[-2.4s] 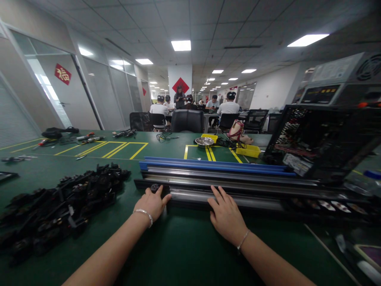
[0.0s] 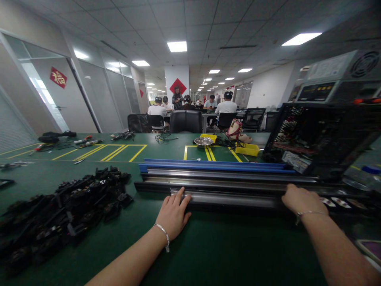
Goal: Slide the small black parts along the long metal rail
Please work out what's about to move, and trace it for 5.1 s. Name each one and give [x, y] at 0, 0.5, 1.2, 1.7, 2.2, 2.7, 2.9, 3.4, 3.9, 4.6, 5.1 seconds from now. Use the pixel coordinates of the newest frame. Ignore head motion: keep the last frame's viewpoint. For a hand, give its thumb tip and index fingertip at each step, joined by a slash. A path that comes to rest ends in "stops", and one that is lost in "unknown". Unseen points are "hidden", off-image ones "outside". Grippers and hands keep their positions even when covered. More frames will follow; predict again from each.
right hand: [289, 192]/[287, 194] [288, 195]/[284, 198] [275, 194]/[274, 197] [266, 194]/[266, 198] [259, 193]/[260, 196] [251, 192]/[256, 195] [251, 193]/[255, 195] [248, 193]/[252, 195] [240, 195]/[242, 195] [236, 196]/[235, 192] [232, 198]/[231, 192]

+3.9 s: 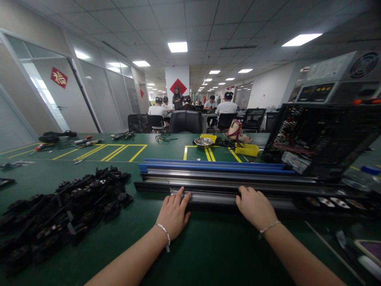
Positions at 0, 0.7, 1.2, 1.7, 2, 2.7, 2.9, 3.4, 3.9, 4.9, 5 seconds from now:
small black part with metal plate: hidden [235, 196] [232, 196] [228, 198] [227, 198] [222, 200] [221, 199] [220, 200] [218, 197] [210, 196] [209, 196]
right hand: [239, 195]/[241, 195] [235, 196]/[234, 192] [232, 197]/[230, 192] [227, 198]/[225, 194] [226, 199]/[224, 194] [221, 205]/[218, 195] [221, 205]/[217, 196] [221, 208]/[217, 199] [227, 206]/[225, 203] [223, 211]/[221, 211] [223, 211]/[221, 212]

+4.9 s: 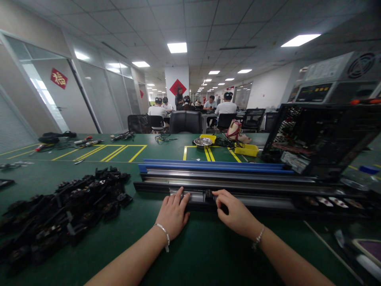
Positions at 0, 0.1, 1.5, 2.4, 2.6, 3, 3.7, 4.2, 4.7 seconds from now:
small black part with metal plate: [209, 195] [208, 196] [199, 195] [194, 194] [191, 194] [190, 194] [186, 193] [182, 192] [177, 192]
right hand: [222, 210]/[220, 211] [222, 211]/[220, 212] [213, 218]/[212, 219] [209, 224]/[206, 223] [205, 227]/[203, 224] [202, 226]/[200, 223] [197, 228]/[200, 229] [197, 226]/[195, 220] [198, 225]/[196, 221]

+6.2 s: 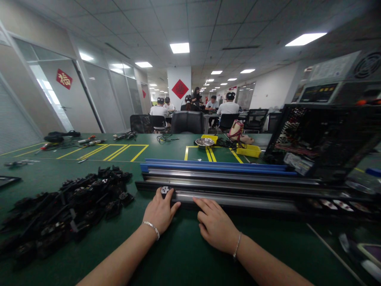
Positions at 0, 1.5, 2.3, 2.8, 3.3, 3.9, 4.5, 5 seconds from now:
small black part with metal plate: [165, 191] [82, 193] stops
left hand: [177, 201]/[171, 189] [156, 185]/[151, 173] [190, 216]/[189, 195] [192, 217]/[194, 199] stops

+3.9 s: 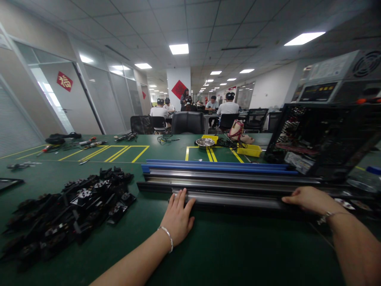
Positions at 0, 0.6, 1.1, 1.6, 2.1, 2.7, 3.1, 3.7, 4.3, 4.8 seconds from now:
small black part with metal plate: hidden hidden hidden hidden hidden hidden [259, 196] [257, 197] [250, 197] [247, 197]
right hand: [283, 197]/[293, 203] [274, 197]/[283, 202] [268, 197]/[277, 201] [259, 197]/[268, 200] [256, 196]/[266, 200] [251, 196]/[261, 200] [256, 190]/[262, 198] [256, 195]/[258, 200] [251, 195]/[252, 200] [246, 193]/[248, 199]

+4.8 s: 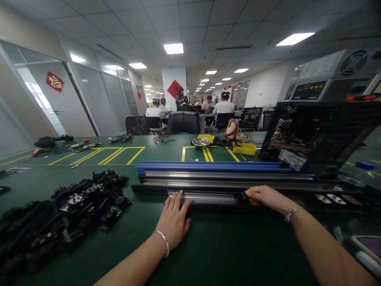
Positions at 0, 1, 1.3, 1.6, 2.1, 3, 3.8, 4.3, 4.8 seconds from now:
small black part with metal plate: [242, 197] [236, 196] [235, 196] [234, 196] [233, 196] [229, 197] [226, 197] [224, 197] [222, 197]
right hand: [242, 193]/[244, 199] [237, 193]/[239, 200] [236, 193]/[239, 200] [236, 193]/[238, 200] [236, 193]/[237, 200] [231, 192]/[234, 202] [230, 192]/[232, 202] [227, 192]/[227, 198] [227, 192]/[227, 198]

